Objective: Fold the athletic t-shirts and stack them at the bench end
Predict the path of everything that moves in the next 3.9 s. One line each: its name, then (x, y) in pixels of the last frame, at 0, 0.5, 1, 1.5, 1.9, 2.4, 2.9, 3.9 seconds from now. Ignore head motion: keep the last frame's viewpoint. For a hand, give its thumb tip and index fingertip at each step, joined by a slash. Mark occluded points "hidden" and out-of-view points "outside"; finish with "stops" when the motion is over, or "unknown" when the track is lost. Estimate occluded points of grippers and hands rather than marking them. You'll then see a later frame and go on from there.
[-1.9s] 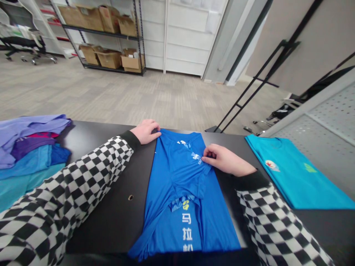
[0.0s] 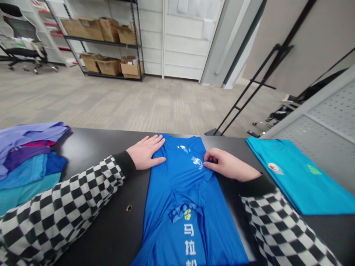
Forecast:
royal blue marathon t-shirt: (186, 198) (186, 197) (186, 197) (186, 197) (185, 197) (184, 194) (183, 189) (181, 192)
left hand: (165, 158)/(166, 140) (161, 147)/(157, 134) (160, 146)/(160, 135) (160, 137)/(160, 138) (160, 136)/(159, 137) (181, 170)/(185, 150) (183, 167)/(189, 151) (188, 186)/(195, 164)
right hand: (203, 164)/(206, 163) (205, 165)/(205, 163) (206, 166)/(205, 163) (206, 166)/(205, 163) (206, 167)/(205, 162) (203, 165)/(205, 163) (206, 156)/(206, 154) (147, 261)/(137, 254)

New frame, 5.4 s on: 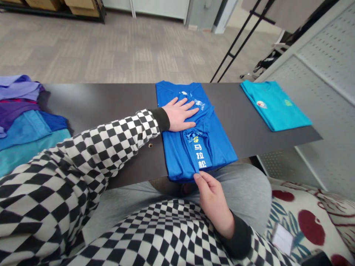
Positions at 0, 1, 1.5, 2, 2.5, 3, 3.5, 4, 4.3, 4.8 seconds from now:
royal blue marathon t-shirt: (192, 130) (191, 131) (191, 129) (192, 126) (193, 127) (192, 127) (188, 130) (190, 129) (192, 128) (203, 127)
left hand: (195, 124)/(199, 108) (200, 123)/(200, 108) (193, 124)/(193, 108) (175, 149)/(179, 121) (186, 162)/(190, 132) (184, 155)/(182, 127) (168, 104)/(164, 90) (193, 119)/(194, 104) (204, 126)/(203, 111) (193, 149)/(198, 151)
right hand: (193, 173)/(197, 187) (196, 174)/(195, 179) (195, 175)/(194, 182) (198, 174)/(195, 185) (212, 137)/(212, 122) (209, 138)/(212, 121) (208, 138)/(212, 122) (209, 137)/(214, 120) (226, 148)/(222, 146) (199, 172)/(198, 167)

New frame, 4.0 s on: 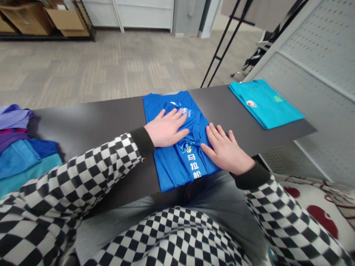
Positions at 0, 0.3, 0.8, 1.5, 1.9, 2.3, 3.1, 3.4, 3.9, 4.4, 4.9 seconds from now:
royal blue marathon t-shirt: (181, 139) (183, 137) (191, 138) (191, 140) (189, 141) (188, 140) (187, 138) (187, 138) (195, 144) (202, 145) (193, 144)
left hand: (184, 128)/(184, 112) (195, 133)/(194, 118) (187, 158)/(192, 159) (186, 158)/(196, 159) (186, 137)/(194, 123) (184, 136)/(187, 118) (183, 130)/(185, 114) (182, 128)/(184, 114) (186, 135)/(192, 126) (227, 215)/(223, 202) (214, 181)/(205, 174)
right hand: (202, 143)/(206, 126) (218, 155)/(215, 153) (195, 182)/(194, 176) (196, 179)/(196, 180) (194, 184)/(195, 186) (190, 186)/(191, 186) (188, 182)/(187, 183) (192, 185)/(193, 186) (222, 170)/(220, 167) (247, 153)/(241, 155) (196, 140)/(192, 138)

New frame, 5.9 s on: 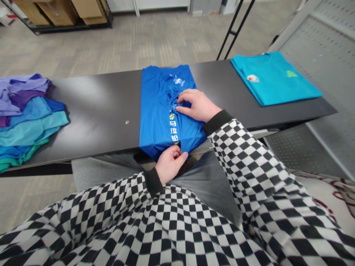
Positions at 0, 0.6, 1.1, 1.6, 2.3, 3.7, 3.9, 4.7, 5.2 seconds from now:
left hand: (190, 152)/(182, 156) (183, 152)/(177, 158) (157, 167)/(151, 169) (156, 159)/(154, 161) (165, 169)/(166, 165) (139, 95)/(149, 81) (145, 87)/(152, 86) unknown
right hand: (175, 109)/(176, 106) (175, 110)/(175, 106) (207, 96)/(198, 100) (205, 144)/(207, 140) (191, 166)/(189, 159) (196, 82)/(188, 66) (189, 85)/(184, 81) unknown

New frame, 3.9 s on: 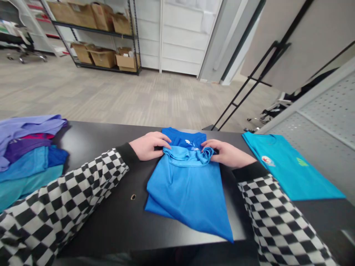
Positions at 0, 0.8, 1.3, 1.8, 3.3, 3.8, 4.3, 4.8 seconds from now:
royal blue marathon t-shirt: (187, 182) (186, 181) (186, 180) (186, 178) (186, 177) (185, 203) outside (178, 194)

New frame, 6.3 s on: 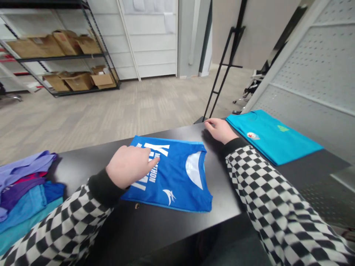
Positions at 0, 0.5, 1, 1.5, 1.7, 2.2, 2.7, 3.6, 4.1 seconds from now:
royal blue marathon t-shirt: (168, 173) (167, 167) (170, 173) (171, 157) (180, 165) (186, 167) (195, 174) stops
left hand: (160, 158)/(153, 155) (173, 161)/(173, 146) (168, 169)/(172, 149) (177, 149)/(166, 137) (185, 160)/(174, 143) (198, 179)/(190, 158) (188, 168)/(186, 150) (197, 198)/(195, 167) (202, 208)/(199, 173)
right hand: (206, 123)/(204, 124) (208, 124)/(205, 124) (208, 124)/(204, 125) (195, 134)/(192, 134) (198, 138)/(198, 138) (203, 138)/(200, 134) (197, 136)/(193, 131) (191, 156)/(189, 138) (195, 154)/(193, 138)

